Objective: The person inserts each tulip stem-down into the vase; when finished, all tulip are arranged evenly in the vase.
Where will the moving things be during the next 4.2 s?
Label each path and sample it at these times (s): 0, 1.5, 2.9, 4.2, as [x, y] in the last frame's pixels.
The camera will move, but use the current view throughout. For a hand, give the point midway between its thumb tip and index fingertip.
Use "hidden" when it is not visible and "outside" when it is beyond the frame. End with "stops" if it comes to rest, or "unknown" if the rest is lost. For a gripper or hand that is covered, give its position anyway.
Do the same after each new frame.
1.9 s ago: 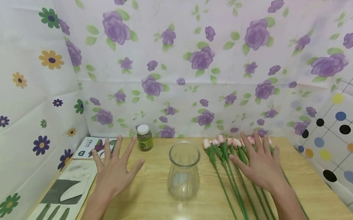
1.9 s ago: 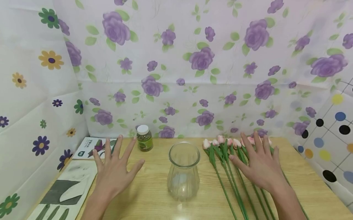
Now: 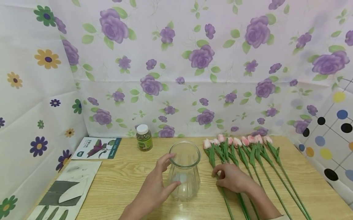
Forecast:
pale pink tulip: [216, 170] [216, 160] [221, 135] [215, 121]
right hand: [211, 179] [210, 158] [214, 130] [201, 129]

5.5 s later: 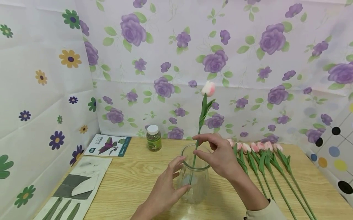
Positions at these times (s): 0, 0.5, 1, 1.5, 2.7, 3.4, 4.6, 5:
pale pink tulip: [199, 135] [195, 136] [192, 138] [187, 144] [189, 147] stops
right hand: [192, 144] [189, 147] [187, 150] [186, 152] [213, 141] [231, 153] [232, 170] [231, 174]

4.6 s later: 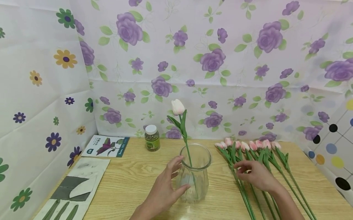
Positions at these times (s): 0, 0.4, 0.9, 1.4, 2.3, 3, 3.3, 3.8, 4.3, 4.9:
pink tulip with open petals: [233, 171] [233, 171] [232, 173] [231, 172] [228, 169] [228, 163] [229, 161] [231, 158] [232, 154] [233, 147]
right hand: [231, 169] [230, 173] [226, 176] [225, 179] [221, 169] [221, 158] [223, 157] [225, 154] [226, 150] [228, 139]

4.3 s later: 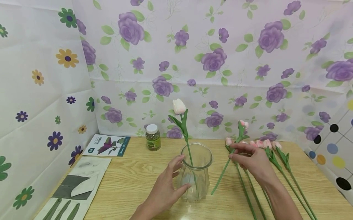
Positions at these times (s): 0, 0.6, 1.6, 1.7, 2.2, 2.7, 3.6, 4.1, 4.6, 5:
pink tulip with open petals: [233, 153] [235, 147] [233, 136] [233, 136] [232, 134] [229, 131] [212, 135] [205, 137] [201, 138] [200, 139]
right hand: [227, 150] [228, 139] [228, 131] [228, 130] [226, 131] [221, 131] [204, 139] [198, 143] [195, 145] [194, 146]

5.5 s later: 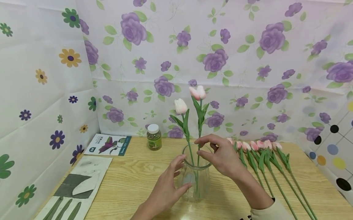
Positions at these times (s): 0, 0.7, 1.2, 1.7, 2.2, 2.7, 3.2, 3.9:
right hand: [194, 147] [193, 149] [201, 144] [222, 146] [231, 153] [234, 160] [234, 166] [234, 168]

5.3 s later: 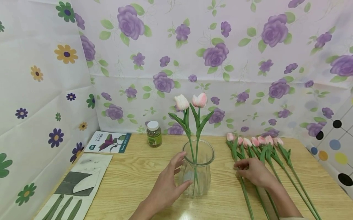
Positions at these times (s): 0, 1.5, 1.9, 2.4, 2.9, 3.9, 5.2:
pink tulip: [239, 170] [241, 158] [242, 154] [243, 149] [244, 142] [241, 132] [236, 125]
right hand: [231, 167] [233, 153] [236, 149] [237, 144] [237, 137] [237, 127] [227, 126]

